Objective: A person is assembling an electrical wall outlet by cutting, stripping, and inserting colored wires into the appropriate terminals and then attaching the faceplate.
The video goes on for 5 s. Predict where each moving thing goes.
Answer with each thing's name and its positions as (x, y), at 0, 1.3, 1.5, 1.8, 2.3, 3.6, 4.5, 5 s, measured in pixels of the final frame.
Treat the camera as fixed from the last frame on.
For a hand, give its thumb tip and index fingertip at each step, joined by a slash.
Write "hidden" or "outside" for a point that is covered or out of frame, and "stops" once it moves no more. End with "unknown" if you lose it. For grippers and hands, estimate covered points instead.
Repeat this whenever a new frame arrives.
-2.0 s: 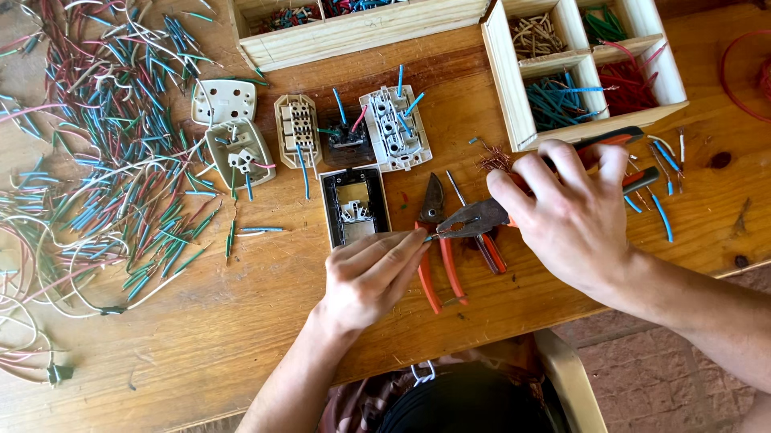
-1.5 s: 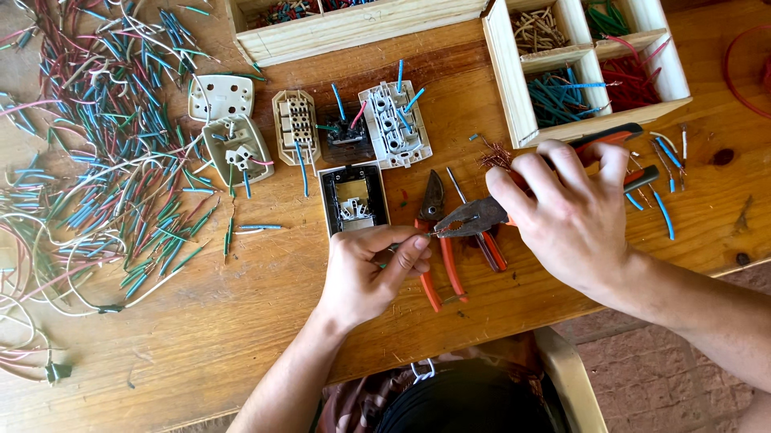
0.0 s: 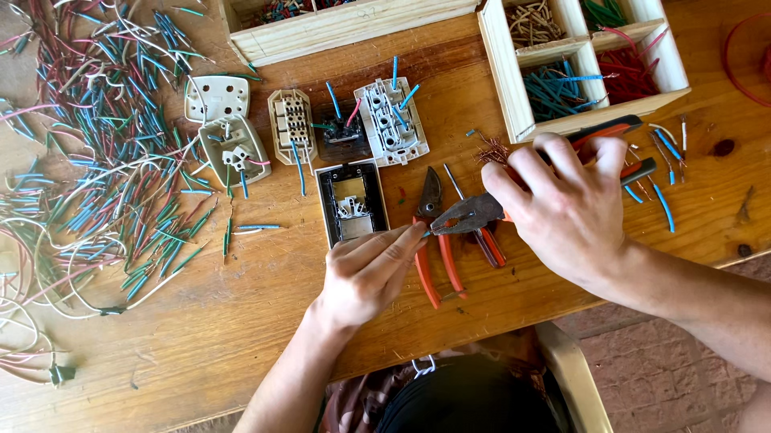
orange and black combination pliers: (516, 198) (522, 196) (522, 196) (521, 198) (516, 200) (532, 203) (534, 191) (534, 191)
short blue wire: (422, 237) (417, 236) (418, 233) (419, 234) (419, 236) (399, 245) (428, 245) (435, 244)
left hand: (419, 245)/(417, 226) (416, 244)/(414, 226) (419, 240)/(428, 243) (417, 244)/(415, 226) (421, 245)/(420, 229) (414, 241)/(422, 244) (431, 245)/(441, 252) (423, 243)/(436, 240)
right hand: (522, 171)/(493, 166) (521, 174)/(497, 168) (519, 169)/(498, 167) (522, 176)/(497, 168) (520, 175)/(491, 168) (535, 211)/(543, 188) (442, 245)/(434, 244) (442, 232)/(444, 246)

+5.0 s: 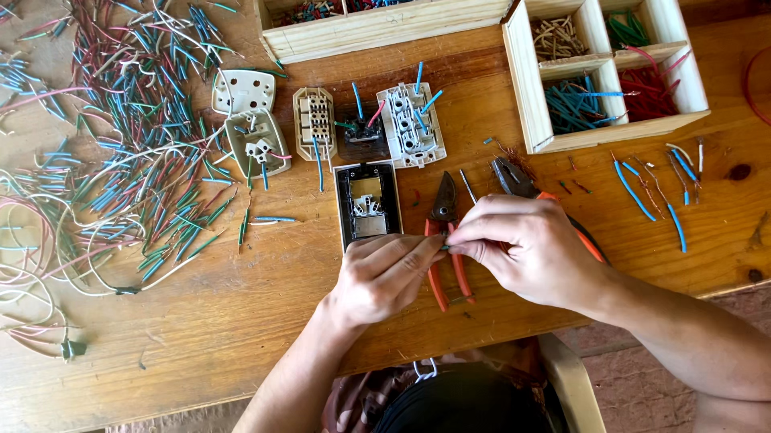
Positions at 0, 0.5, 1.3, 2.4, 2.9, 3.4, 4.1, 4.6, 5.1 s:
short blue wire: (443, 248) (440, 242) (419, 224) (412, 235) (395, 224) (385, 198) (379, 183) (384, 200) (377, 215)
left hand: (432, 247)/(445, 245) (426, 245)/(441, 239) (394, 231)/(413, 223) (403, 238)/(403, 233) (382, 226)/(388, 220) (341, 207)/(340, 197) (361, 216)/(355, 193) (355, 215)/(358, 212) (346, 212)/(350, 215)
right hand: (452, 237)/(453, 251) (451, 233)/(449, 241) (437, 213)/(432, 217) (423, 228)/(420, 232) (406, 222)/(401, 224) (395, 198)/(395, 197) (377, 193)/(370, 180) (377, 212)/(374, 202) (366, 224)/(365, 214)

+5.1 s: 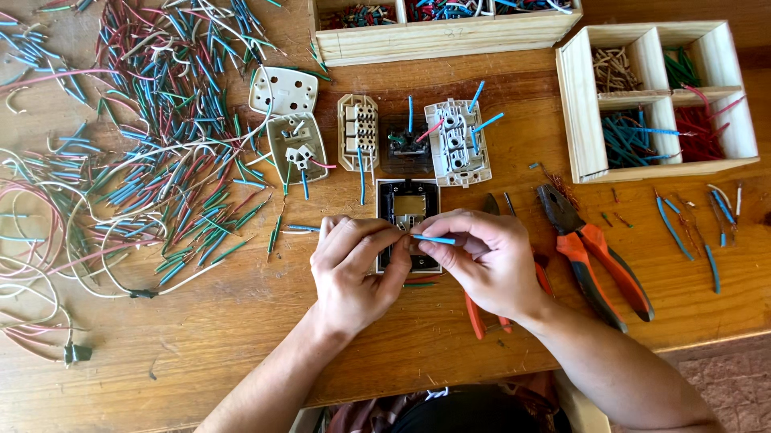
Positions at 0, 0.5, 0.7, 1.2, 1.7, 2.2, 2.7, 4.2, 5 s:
short blue wire: (435, 239) (429, 244) (436, 237) (449, 209) (464, 205) (476, 201) (437, 238) (427, 237) (419, 228)
left hand: (403, 233)/(408, 237) (403, 227)/(406, 230) (406, 227)/(406, 226) (409, 233)/(406, 210) (414, 233)/(404, 214) (404, 239)/(389, 214) (417, 247)/(406, 221) (415, 244)/(410, 224) (415, 244)/(414, 215)
right hand: (420, 247)/(419, 237) (417, 246)/(415, 237) (428, 238)/(420, 229) (447, 212)/(436, 205) (461, 211)/(454, 202) (475, 204)/(471, 196) (426, 242)/(426, 233) (435, 234)/(424, 230) (439, 227)/(437, 198)

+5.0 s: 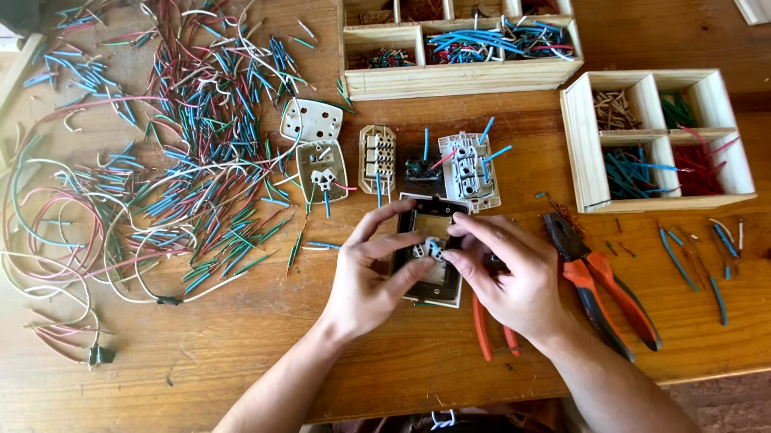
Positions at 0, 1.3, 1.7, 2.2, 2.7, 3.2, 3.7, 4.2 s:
black and white wall outlet: (430, 250) (442, 261) (444, 263) (439, 256) (430, 251) (430, 248) (420, 245) (422, 248)
short blue wire: (432, 248) (417, 241) (421, 255) (426, 257) (421, 254) (422, 250) (413, 243) (417, 246)
red and black screwdriver: hidden (570, 293) (501, 309) (488, 301) (497, 291) (491, 286) stops
left hand: (428, 263)/(428, 236) (423, 268)/(425, 241) (412, 271)/(424, 246) (421, 268)/(422, 249) (421, 269)/(417, 246) (422, 266)/(418, 241) (414, 255)/(409, 237) (420, 257)/(413, 239)
right hand: (452, 247)/(451, 221) (582, 320)/(569, 291) (506, 334)/(492, 300) (488, 324)/(473, 289) (490, 289)/(477, 279) (475, 292)/(477, 276) (471, 284)/(480, 268) (476, 285)/(485, 269)

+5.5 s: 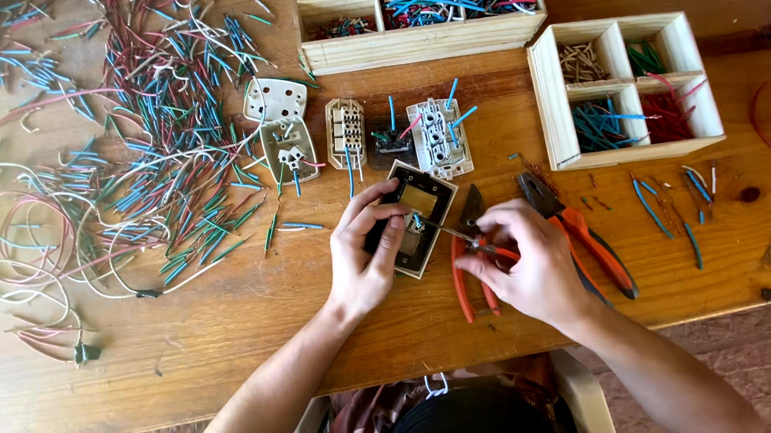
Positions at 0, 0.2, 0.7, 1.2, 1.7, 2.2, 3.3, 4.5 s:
black and white wall outlet: (413, 220) (407, 220) (406, 218) (400, 221) (399, 218) (393, 217) (388, 209) (377, 199)
short blue wire: (417, 221) (412, 219) (411, 219) (400, 216) (399, 216) (395, 217) (378, 196) (366, 194)
red and black screwdriver: (479, 243) (473, 235) (469, 241) (461, 241) (459, 241) (455, 242) (506, 227) (493, 186)
left hand: (398, 219)/(409, 211) (392, 217)/(403, 209) (392, 219)/(401, 211) (385, 215)/(394, 206) (385, 213)/(394, 205) (382, 216)/(388, 208) (369, 199)/(377, 191) (375, 204)/(355, 194)
right hand: (457, 253)/(479, 222) (466, 242)/(476, 224) (458, 247)/(463, 231) (450, 244)/(456, 228) (453, 250)/(455, 235) (444, 244)/(438, 235) (498, 241)/(496, 222) (429, 272)/(415, 267)

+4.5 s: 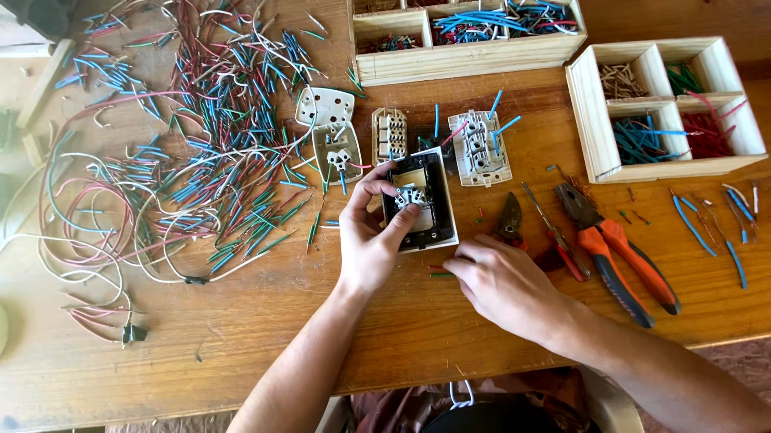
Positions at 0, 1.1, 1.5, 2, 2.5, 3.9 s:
black and white wall outlet: (417, 201) (400, 189) (409, 194) (430, 214) (440, 216) (440, 219)
short blue wire: (407, 196) (399, 188) (408, 195) (429, 224) (442, 225) (443, 227)
short red wire: (441, 267) (468, 254) (481, 248) (492, 223) (501, 221) (490, 228)
left hand: (415, 205)/(396, 195) (401, 201)/(381, 188) (413, 210)/(404, 178) (435, 230)/(427, 208) (442, 236)/(439, 209) (455, 234)/(438, 208)
right hand: (462, 277)/(448, 271) (481, 265)/(462, 256) (496, 256)/(486, 252) (479, 236)/(480, 230) (486, 233)/(484, 229) (470, 234)/(468, 227)

